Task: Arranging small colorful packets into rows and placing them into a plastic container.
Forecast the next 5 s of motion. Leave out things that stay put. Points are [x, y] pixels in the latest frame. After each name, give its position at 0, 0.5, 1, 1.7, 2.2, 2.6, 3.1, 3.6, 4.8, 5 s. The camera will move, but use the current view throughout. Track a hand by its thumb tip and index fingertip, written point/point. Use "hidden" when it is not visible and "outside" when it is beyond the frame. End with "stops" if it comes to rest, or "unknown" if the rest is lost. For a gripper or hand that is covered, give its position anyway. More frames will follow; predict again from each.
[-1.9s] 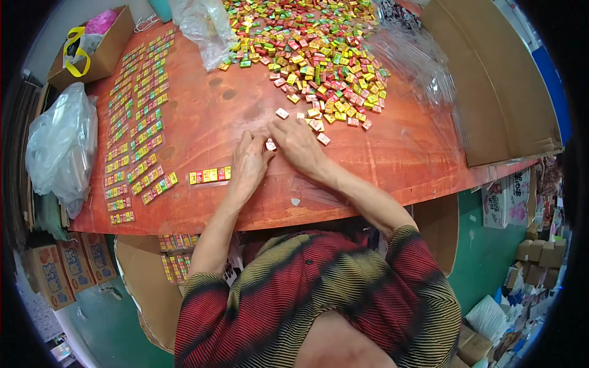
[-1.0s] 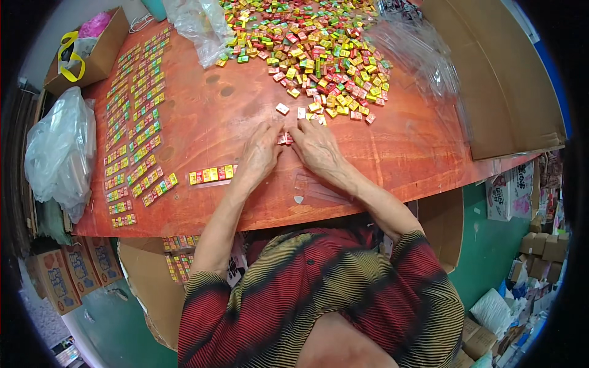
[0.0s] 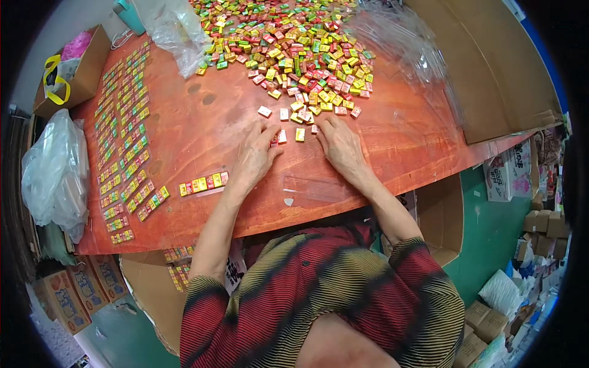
yellow packet: [300, 134] [304, 137] [305, 136] [300, 140] [298, 140] [287, 143] [285, 144] [292, 142] [315, 189] [314, 195]
pink packet: [315, 129] [313, 134] [313, 135] [313, 135] [313, 135] [311, 136] [312, 136] [314, 136] [332, 194] [330, 197]
red packet: hidden hidden hidden hidden hidden [302, 133] [299, 144] [302, 143] [324, 192] [322, 196]
green packet: hidden hidden hidden hidden hidden hidden hidden [325, 137] [338, 197] hidden
left hand: [282, 152]/[279, 129] [302, 151]/[303, 128] [304, 147]/[306, 130] [299, 150]/[298, 135] [297, 151]/[296, 136] [288, 153]/[286, 138] [286, 153]/[285, 137] [289, 151]/[288, 135] [308, 204]/[304, 177] [313, 210]/[312, 179]
right hand: [318, 136]/[322, 126] [312, 142]/[324, 136] [319, 83]/[324, 84] [328, 98]/[326, 94] [328, 106]/[331, 99] [312, 142]/[316, 134] [309, 143]/[310, 134] [324, 142]/[326, 124] [338, 205]/[337, 186] [334, 209]/[335, 188]

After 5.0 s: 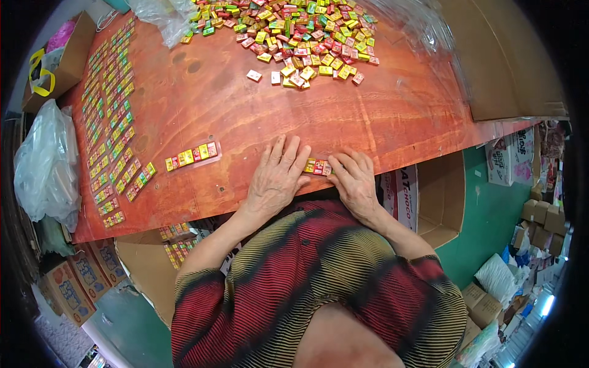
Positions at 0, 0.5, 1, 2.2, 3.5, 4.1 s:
clear plastic tray of colorful packets: [191, 156] [191, 156] [189, 157] [154, 188] [147, 194] [147, 194]
clear plastic tray: [309, 166] [306, 169] [218, 184] [161, 204] [154, 211] [154, 211]
left hand: [308, 182]/[308, 149] [309, 195]/[306, 155] [235, 194]/[213, 170] [175, 207]/[161, 189] [230, 177]/[211, 155] [209, 173]/[198, 161]
right hand: [331, 181]/[332, 159] [314, 199]/[317, 156] [236, 177]/[217, 151] [206, 188]/[190, 179] [423, 89]/[432, 81] [345, 120]/[347, 99]

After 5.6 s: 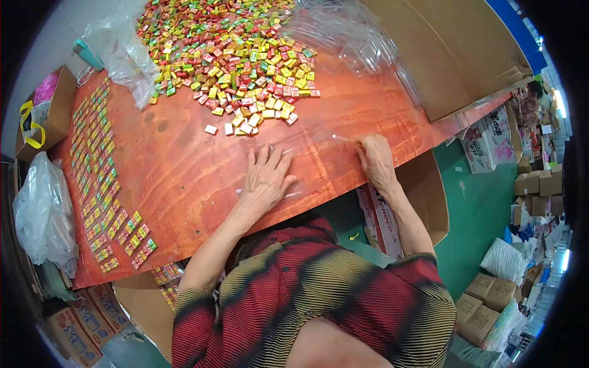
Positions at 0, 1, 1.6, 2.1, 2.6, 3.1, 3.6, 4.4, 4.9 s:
clear plastic tray: [276, 187] [228, 191] [221, 194] [223, 206] [223, 206] [233, 210] stops
clear plastic tray: [299, 144] [276, 159] [270, 166] [280, 177] [280, 177] [280, 177] hidden hidden hidden
clear plastic tray: [350, 147] [338, 147] [363, 132] stops
pink packet: hidden hidden hidden hidden hidden [194, 153] [205, 155] [207, 165] [214, 163]
pink packet: hidden hidden hidden hidden hidden [210, 150] [233, 146] [226, 156] [226, 156]
left hand: [296, 180]/[289, 155] [224, 205]/[220, 198] [233, 206]/[229, 193] [223, 110]/[221, 90] [222, 132]/[224, 123] [227, 192]/[215, 173] [217, 165]/[213, 152] [211, 169]/[208, 164] [216, 168]/[214, 161]
right hand: [357, 154]/[358, 147] [342, 149]/[342, 134] [287, 181]/[276, 165] [239, 131]/[233, 113] [253, 126]/[238, 117] [239, 157]/[230, 145] [251, 143]/[239, 139] [224, 139]/[223, 136] [243, 140]/[243, 140]

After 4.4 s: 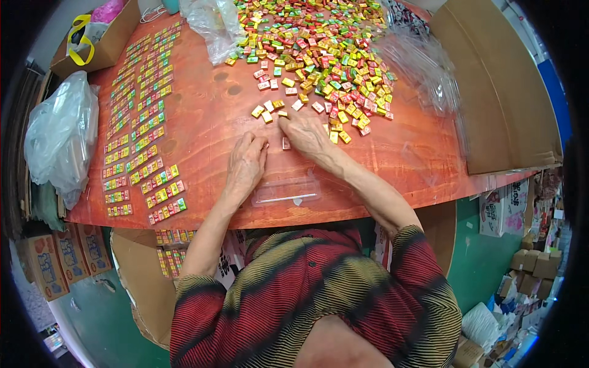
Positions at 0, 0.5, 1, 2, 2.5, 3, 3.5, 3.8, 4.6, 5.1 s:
pink packet: [266, 144] [273, 145] hidden hidden hidden hidden hidden hidden hidden [292, 142]
pink packet: [286, 143] [286, 143] [291, 143] hidden hidden hidden hidden hidden hidden [300, 143]
red packet: hidden hidden [299, 140] [299, 143] [292, 145] [287, 143] [295, 142] [299, 142] [301, 143] [307, 143]
green packet: hidden hidden hidden hidden hidden [299, 130] [306, 141] [306, 141] [308, 143] [312, 144]
left hand: [267, 150]/[266, 144] [272, 151]/[272, 143] [298, 154]/[299, 133] [297, 151]/[297, 137] [291, 154]/[291, 139] [288, 153]/[287, 138] [294, 152]/[294, 136] [300, 151]/[302, 134] [305, 154]/[306, 136] [292, 154]/[297, 133]
right hand: [290, 125]/[288, 123] [307, 134]/[306, 133] [319, 119]/[318, 107] [325, 150]/[326, 142] [322, 130]/[329, 125] [306, 127]/[305, 122] [324, 144]/[325, 137] [345, 148]/[347, 141] [324, 155]/[321, 142] [322, 155]/[315, 136]

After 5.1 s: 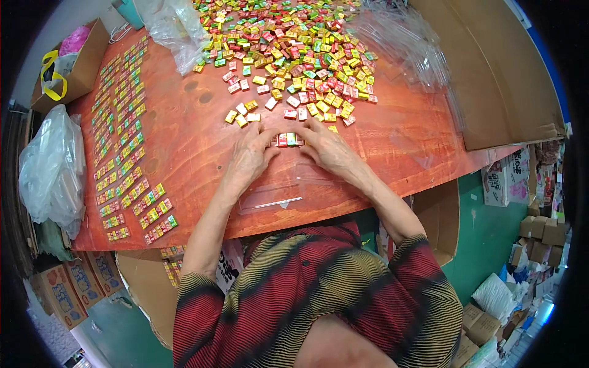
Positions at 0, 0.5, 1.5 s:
yellow packet: [332, 130] [333, 134] [317, 134]
left hand: [277, 153]/[279, 130] [264, 154]/[263, 136] [257, 151]/[256, 139]
right hand: [308, 149]/[298, 130] [336, 141]/[338, 131] [322, 140]/[325, 130]

